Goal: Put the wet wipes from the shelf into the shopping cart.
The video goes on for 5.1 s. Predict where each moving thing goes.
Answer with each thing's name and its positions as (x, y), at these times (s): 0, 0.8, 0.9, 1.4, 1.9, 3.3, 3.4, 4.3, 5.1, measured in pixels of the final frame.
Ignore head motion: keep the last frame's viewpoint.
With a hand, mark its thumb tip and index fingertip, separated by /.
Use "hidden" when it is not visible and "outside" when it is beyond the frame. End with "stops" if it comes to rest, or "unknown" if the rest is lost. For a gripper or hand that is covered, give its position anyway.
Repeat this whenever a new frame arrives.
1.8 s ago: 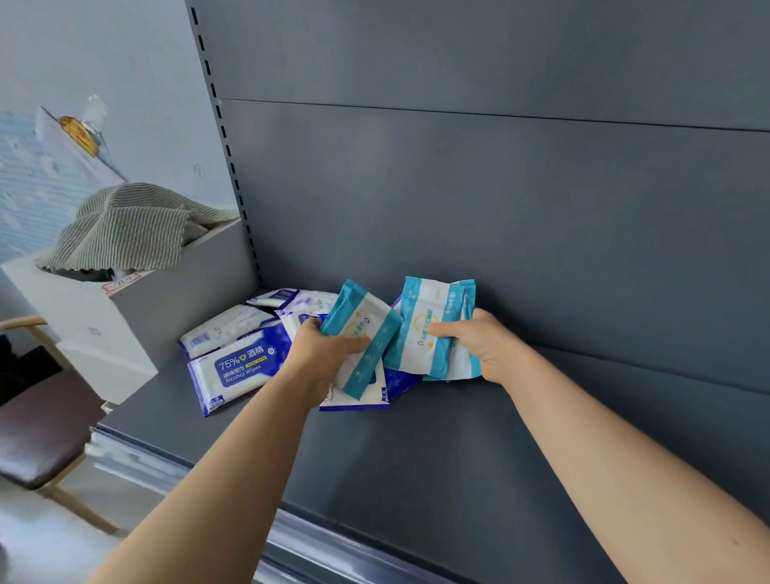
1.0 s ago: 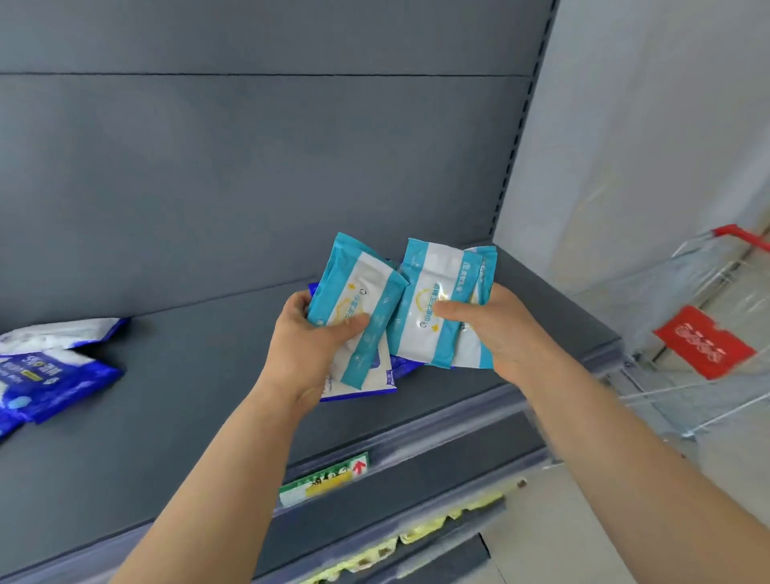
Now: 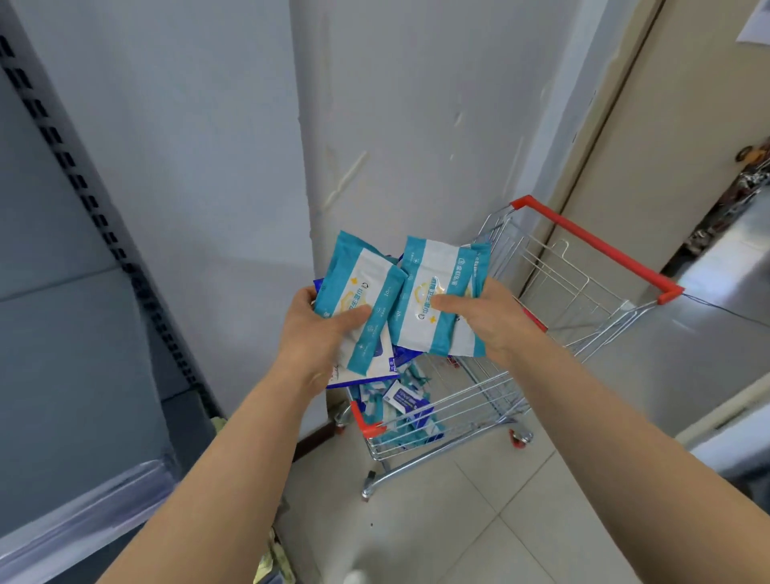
bunch of teal and blue wipe packs: (359, 306) (368, 330) (368, 339) (363, 364) (367, 351) hidden hidden hidden hidden
bunch of teal wipe packs: (440, 296) (400, 321) (397, 328) (385, 355) (385, 338) hidden hidden hidden hidden
left hand: (372, 305)/(339, 288) (376, 330)/(360, 330) (375, 339)/(360, 338) (369, 361)/(355, 366) (366, 359)/(353, 359) unknown
right hand: (430, 301)/(432, 283) (397, 326)/(396, 322) (394, 333)/(392, 328) (378, 352)/(390, 352) (384, 348)/(384, 340) unknown

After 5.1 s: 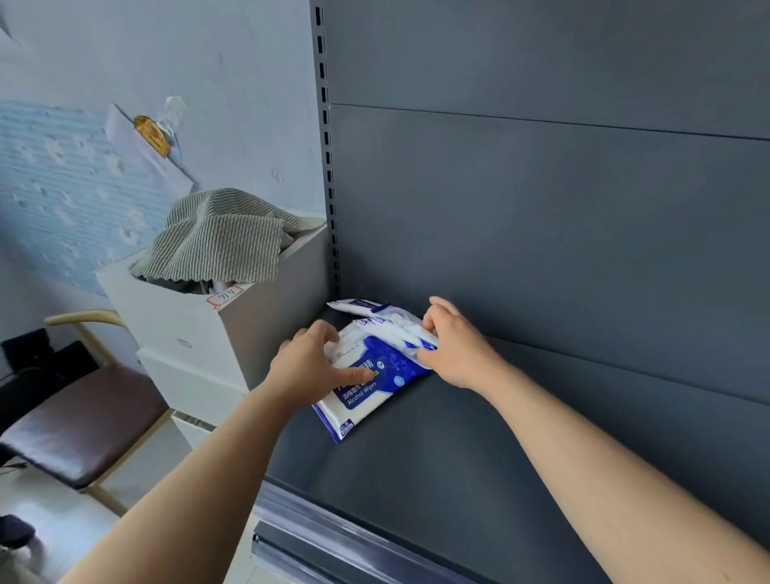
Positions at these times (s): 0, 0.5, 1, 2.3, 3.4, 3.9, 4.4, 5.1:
bunch of blue alcohol wipe packs: (375, 361) (375, 357) (391, 364) (430, 392) hidden outside outside outside
left hand: (376, 373)/(336, 338) (382, 376)/(356, 318) (393, 385)/(357, 334) (449, 397)/(421, 357) unknown
right hand: (423, 349)/(429, 334) (418, 361)/(410, 319) (417, 362)/(441, 323) (450, 391)/(455, 365) unknown

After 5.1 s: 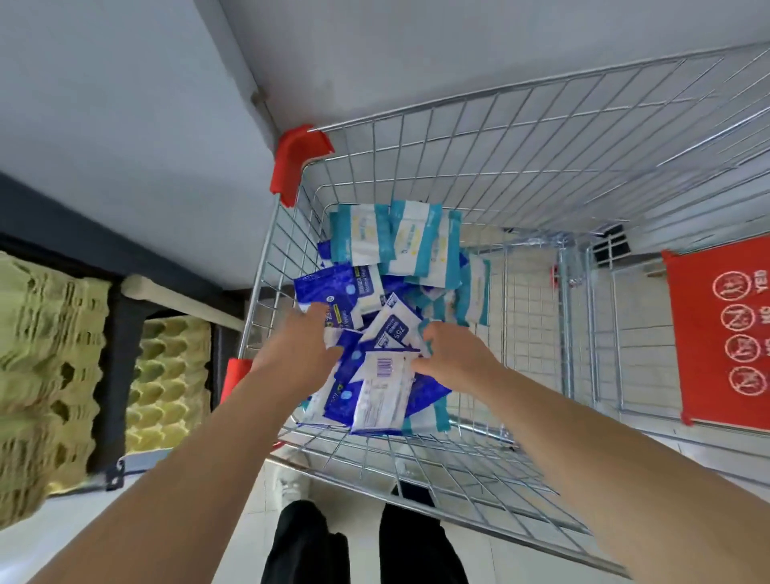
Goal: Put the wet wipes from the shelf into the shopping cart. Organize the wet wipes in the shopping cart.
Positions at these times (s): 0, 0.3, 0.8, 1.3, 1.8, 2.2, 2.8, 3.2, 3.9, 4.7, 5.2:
bunch of teal wipe packs: (422, 243) (422, 243) (411, 234) (410, 238) (496, 261) (547, 269) (553, 265) stops
stack of blue alcohol wipe packs: hidden hidden hidden hidden (415, 240) (415, 240) (415, 240) (415, 240) (404, 254) (437, 310) (416, 352)
blue alcohol wipe pack: hidden hidden hidden hidden (351, 287) (351, 287) (351, 287) (351, 287) (357, 279) (352, 286) (345, 330)
left hand: (342, 345)/(328, 309) (359, 253)/(344, 243) (387, 246)/(361, 220) (396, 236)/(373, 199) (489, 244)/(479, 218) (544, 259)/(541, 249) (499, 245)/(488, 237) (379, 250)/(348, 234) (354, 302)/(332, 267) (354, 279)/(340, 268) (341, 326)/(333, 317)
right hand: (411, 362)/(424, 344) (437, 278)/(439, 259) (415, 246)/(437, 224) (425, 239)/(434, 217) (508, 264)/(517, 246) (567, 273)/(580, 257) (542, 247)/(542, 226) (430, 247)/(441, 238) (397, 264)/(410, 257) (450, 330)/(441, 315) (415, 365)/(410, 354)

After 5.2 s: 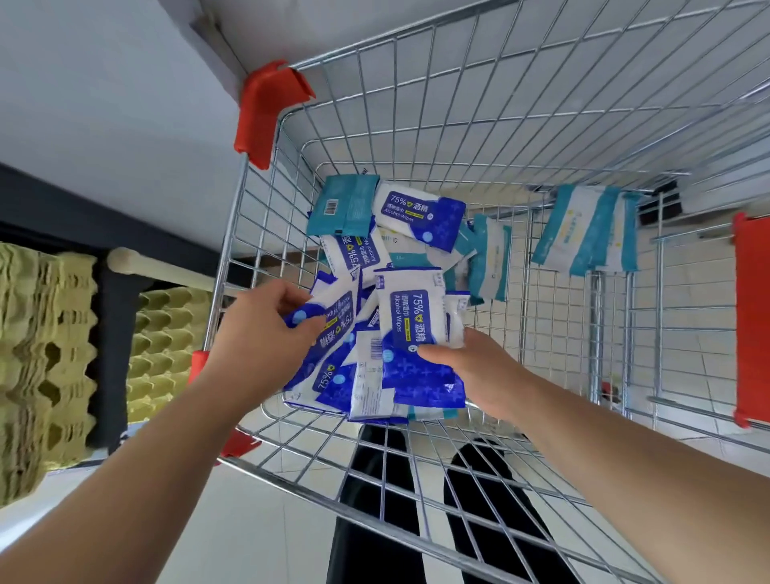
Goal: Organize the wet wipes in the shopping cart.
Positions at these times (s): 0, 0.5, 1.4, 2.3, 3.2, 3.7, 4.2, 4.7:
stack of blue alcohol wipe packs: (417, 337) (414, 338) (404, 315) (447, 333) (445, 351) (453, 322) (431, 347) (432, 335)
blue alcohol wipe pack: (325, 319) (326, 343) (332, 313) (357, 326) hidden hidden hidden hidden
blue and white alcohol wipe packs: (371, 376) (371, 376) (371, 376) (371, 376) (377, 361) (374, 312) (357, 352) (365, 322)
left hand: (324, 312)/(314, 302) (352, 355)/(332, 323) (342, 310)/(329, 298) (362, 282)/(363, 279) (379, 341)/(357, 320) (368, 294)/(350, 315) (364, 344)/(338, 323) (364, 303)/(347, 295)
right hand: (415, 352)/(410, 338) (407, 361)/(400, 333) (395, 335)/(403, 316) (445, 369)/(439, 334) (443, 358)/(439, 337) (459, 328)/(452, 309) (430, 356)/(425, 338) (437, 354)/(427, 334)

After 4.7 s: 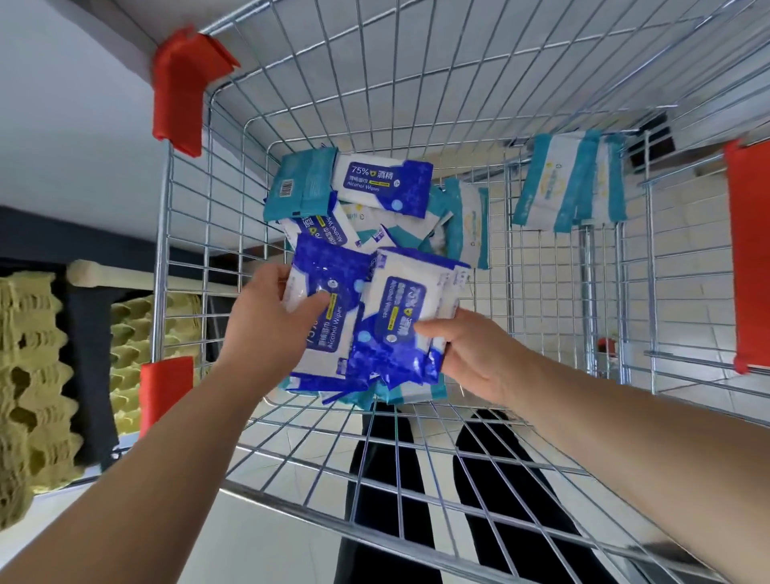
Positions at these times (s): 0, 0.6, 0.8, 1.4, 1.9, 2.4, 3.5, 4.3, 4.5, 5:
stack of blue alcohol wipe packs: (407, 315) (421, 323) (415, 322) (604, 334) (616, 351) (596, 324) stops
blue and white alcohol wipe packs: (327, 311) (346, 326) (331, 305) (507, 311) (545, 348) (543, 326) stops
pair of blue alcohol wipe packs: hidden hidden hidden (330, 335) (330, 335) (330, 335) (331, 314) (356, 325) (338, 321) (352, 289)
few blue alcohol wipe packs: hidden hidden hidden (376, 285) (376, 285) (376, 285) (396, 315) (425, 301) stops
left hand: (327, 290)/(309, 284) (359, 311)/(342, 290) (337, 289)/(314, 261) (513, 303)/(511, 297) (551, 341)/(539, 322) (529, 303)/(508, 280) (323, 300)/(294, 266) (358, 320)/(338, 301) (341, 318)/(322, 305) (335, 290)/(301, 298)
right hand: (414, 334)/(403, 314) (429, 344)/(428, 312) (397, 326)/(410, 298) (592, 340)/(583, 319) (608, 347)/(621, 355) (591, 300)/(583, 279) (398, 323)/(411, 315) (419, 317)/(414, 297) (423, 318)/(420, 305) (419, 315)/(414, 300)

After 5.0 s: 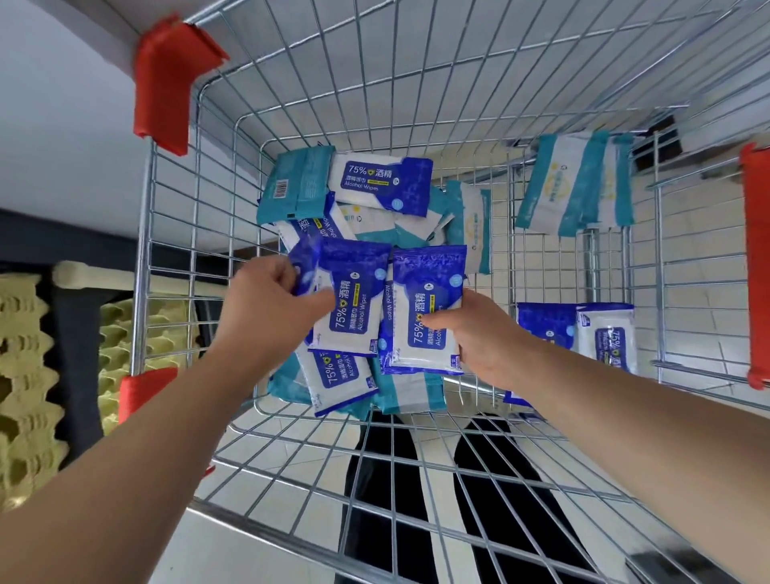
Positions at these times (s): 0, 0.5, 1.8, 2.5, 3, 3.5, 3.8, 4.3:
pair of blue alcohol wipe packs: (346, 296) (361, 305) (554, 367) (559, 380) stops
few blue alcohol wipe packs: (426, 309) (465, 294) (596, 376) (604, 409) stops
teal wipe pack with barcode: (296, 184) (296, 184) (296, 184) (296, 184) (326, 189) (323, 190) (336, 172) (411, 254)
teal and white wipe pack: (379, 225) (379, 225) (379, 225) (379, 225) (381, 218) (393, 209) (415, 209) (477, 232)
left hand: (330, 296)/(293, 305) (357, 302)/(334, 283) (555, 350)/(527, 318) (329, 198)/(294, 179) (292, 209)/(300, 190) (317, 213)/(298, 179) (320, 197)/(320, 159) (432, 243)/(403, 199)
right hand: (418, 323)/(412, 307) (458, 303)/(456, 289) (615, 347)/(614, 299) (420, 185)/(425, 167) (398, 227)/(430, 202) (378, 220)/(391, 219) (428, 220)/(427, 200) (478, 250)/(469, 222)

